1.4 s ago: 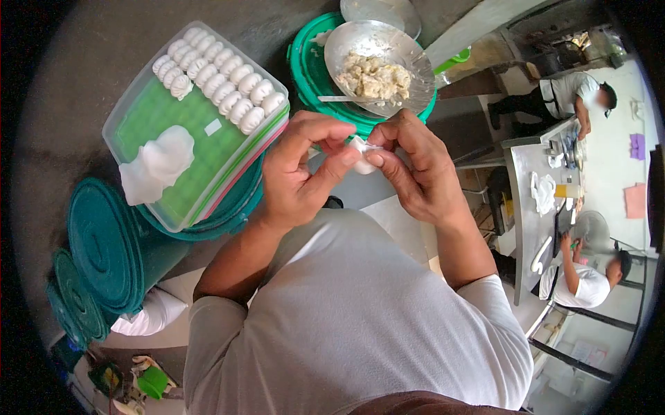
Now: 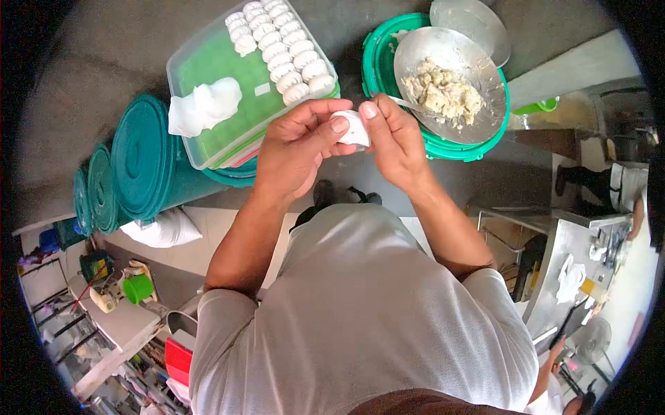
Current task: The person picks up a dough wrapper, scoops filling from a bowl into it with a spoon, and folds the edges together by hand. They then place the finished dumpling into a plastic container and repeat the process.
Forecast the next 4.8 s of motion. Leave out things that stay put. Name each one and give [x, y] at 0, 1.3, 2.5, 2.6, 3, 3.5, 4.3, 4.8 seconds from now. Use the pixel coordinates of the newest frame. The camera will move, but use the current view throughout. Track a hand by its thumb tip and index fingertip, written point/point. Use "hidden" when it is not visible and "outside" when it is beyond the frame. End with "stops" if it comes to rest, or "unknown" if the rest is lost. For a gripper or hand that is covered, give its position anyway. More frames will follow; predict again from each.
white pleated dumpling: [351, 128] [223, 91] [244, 51] stops
stack of white dough wrappers: [205, 107] [205, 107] [205, 107] [205, 107] [200, 107] [171, 100] [178, 93] [184, 113]
left hand: [339, 118]/[348, 102] [226, 93]/[230, 74] [255, 56]/[235, 41] [220, 49]/[196, 35] [178, 108]/[165, 100] [159, 92]/[161, 82] [176, 95]/[175, 68] [186, 113]/[191, 79]
right hand: [361, 109]/[367, 124] [236, 80]/[253, 82] [284, 50]/[290, 52] [273, 28]/[280, 28] [206, 55]/[215, 51] [189, 88]/[190, 64] [193, 53]/[193, 46] [199, 64]/[208, 39]

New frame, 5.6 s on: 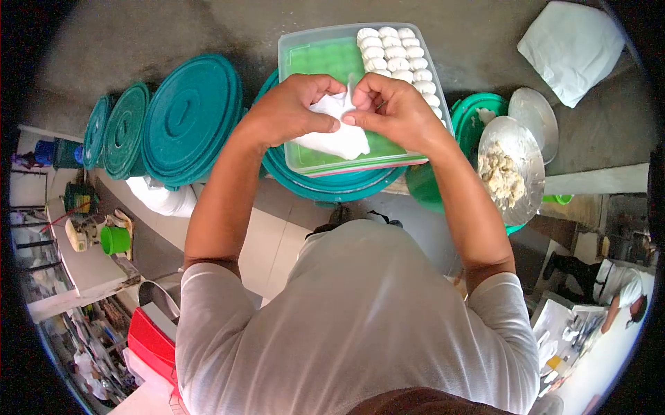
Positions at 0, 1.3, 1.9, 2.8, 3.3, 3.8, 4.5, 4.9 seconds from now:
white dough wrapper / dumpling: hidden hidden [419, 84] [373, 37] [363, 56] [361, 79] [360, 83] [364, 72]
left hand: [335, 126]/[343, 94] [330, 115]/[349, 90] [318, 110]/[333, 90] [358, 13]/[369, 14] [349, 48]/[355, 46] [354, 73]/[359, 68] [340, 71]/[344, 67] [256, 52]/[264, 45]
right hand: [352, 114]/[361, 108] [366, 80]/[372, 89] [430, 75]/[424, 61] [395, 20]/[383, 12] [374, 47]/[380, 43] [362, 81]/[369, 80] [368, 77]/[367, 73] [390, 62]/[388, 56]

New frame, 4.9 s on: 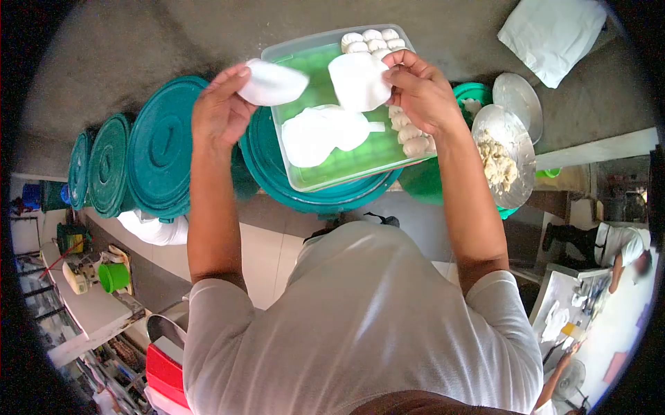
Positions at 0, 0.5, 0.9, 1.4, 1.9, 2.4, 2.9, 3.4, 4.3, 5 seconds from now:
white dough wrapper / dumpling: [359, 81] [411, 97] [523, 220] [510, 239] [509, 223] [505, 218] [508, 218] [508, 223] stops
metal spoon: hidden hidden [505, 184] [508, 189] [508, 196] [516, 195] [514, 202] [522, 219] [528, 222] [516, 217]
left hand: [242, 70]/[249, 61] [430, 139]/[439, 116] [479, 176]/[487, 166] [496, 181]/[495, 177] [491, 188]/[490, 186] [497, 181]/[499, 180] [495, 198]/[494, 196] [506, 206]/[507, 205] [510, 208]/[515, 207] [500, 205]/[502, 204]
right hand: [385, 69]/[382, 62] [452, 79]/[418, 91] [542, 220]/[532, 208] [525, 235]/[517, 229] [526, 219]/[517, 211] stops

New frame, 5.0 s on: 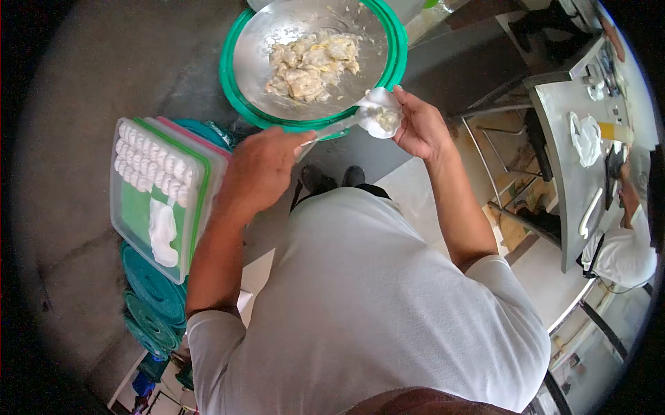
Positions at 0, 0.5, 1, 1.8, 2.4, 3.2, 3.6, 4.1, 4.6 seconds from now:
white dough wrapper / dumpling: [379, 113] [382, 115] [360, 109] [329, 140] [332, 159] [308, 158] [300, 153] [281, 133] [302, 134]
metal spoon: [338, 128] [343, 132] [255, 137] [255, 137] [255, 137] [255, 137] hidden hidden hidden
left hand: [298, 143]/[311, 129] [307, 143]/[323, 130] [344, 99]/[354, 101] [361, 174]/[347, 108] [360, 171]/[351, 123] [334, 180]/[319, 130] [316, 173]/[304, 127] [300, 162]/[286, 113] [303, 148]/[293, 105]
right hand: [397, 86]/[377, 87] [397, 89]/[379, 94] [375, 92]/[362, 83] [364, 171]/[375, 92] [384, 163]/[379, 128] [332, 170]/[336, 149] [326, 150]/[328, 134] [312, 144]/[313, 125] [324, 144]/[331, 125]

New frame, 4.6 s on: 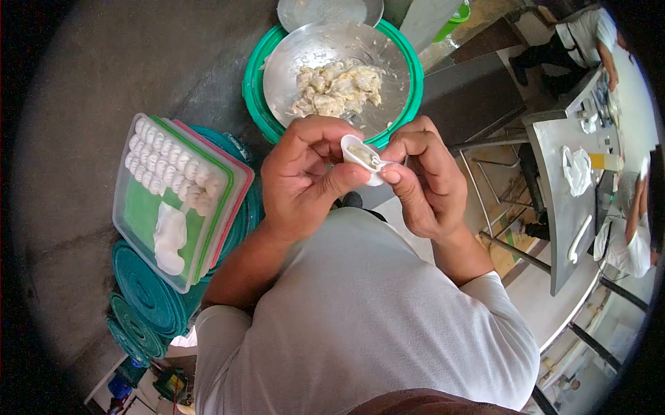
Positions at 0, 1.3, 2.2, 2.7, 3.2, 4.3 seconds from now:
white dough wrapper / dumpling: [364, 160] [386, 183] [298, 163] [181, 198] [160, 195] [164, 193]
left hand: [366, 172]/[360, 133] [371, 178]/[376, 170] [300, 175]/[293, 139] [181, 209]/[170, 186] [160, 201]/[149, 189] [151, 232]/[135, 217]
right hand: [379, 170]/[389, 155] [393, 182]/[397, 169] [306, 150]/[320, 156] [183, 181]/[205, 188] [152, 186]/[162, 176] [168, 190]/[128, 173]

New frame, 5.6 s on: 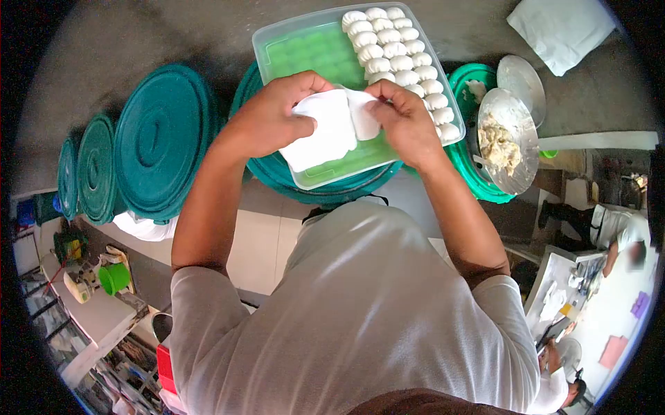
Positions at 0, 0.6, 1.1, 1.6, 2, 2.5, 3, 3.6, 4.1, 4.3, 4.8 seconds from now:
stack of white dough wrappers: [317, 133] [299, 123] stops
round white dough wrapper: [362, 114] [431, 127] [504, 178] [527, 212] [517, 220] [515, 214] [508, 209] [513, 210] [512, 210] [515, 209] [518, 209]
metal spoon: [481, 161] [481, 161] [488, 165] [494, 169] [499, 171] [496, 164] [493, 174] [511, 204] [507, 176] [506, 180] [519, 207]
left hand: [311, 127]/[331, 97] [433, 89]/[442, 98] [514, 168]/[509, 172] [537, 203]/[533, 200] [494, 175]/[498, 169] [498, 162]/[499, 157] [493, 160]/[491, 156] [510, 196]/[512, 193] [505, 166]/[504, 165] [504, 175]/[504, 175] [515, 196]/[517, 195]
right hand: [366, 107]/[363, 101] [438, 144]/[446, 123] [513, 179]/[512, 173] [543, 212]/[525, 192] [528, 215]/[518, 209] [531, 211]/[522, 201] [524, 205]/[516, 198] [527, 207]/[520, 198] [527, 210]/[518, 201] [530, 208]/[521, 200] [533, 207]/[524, 198]

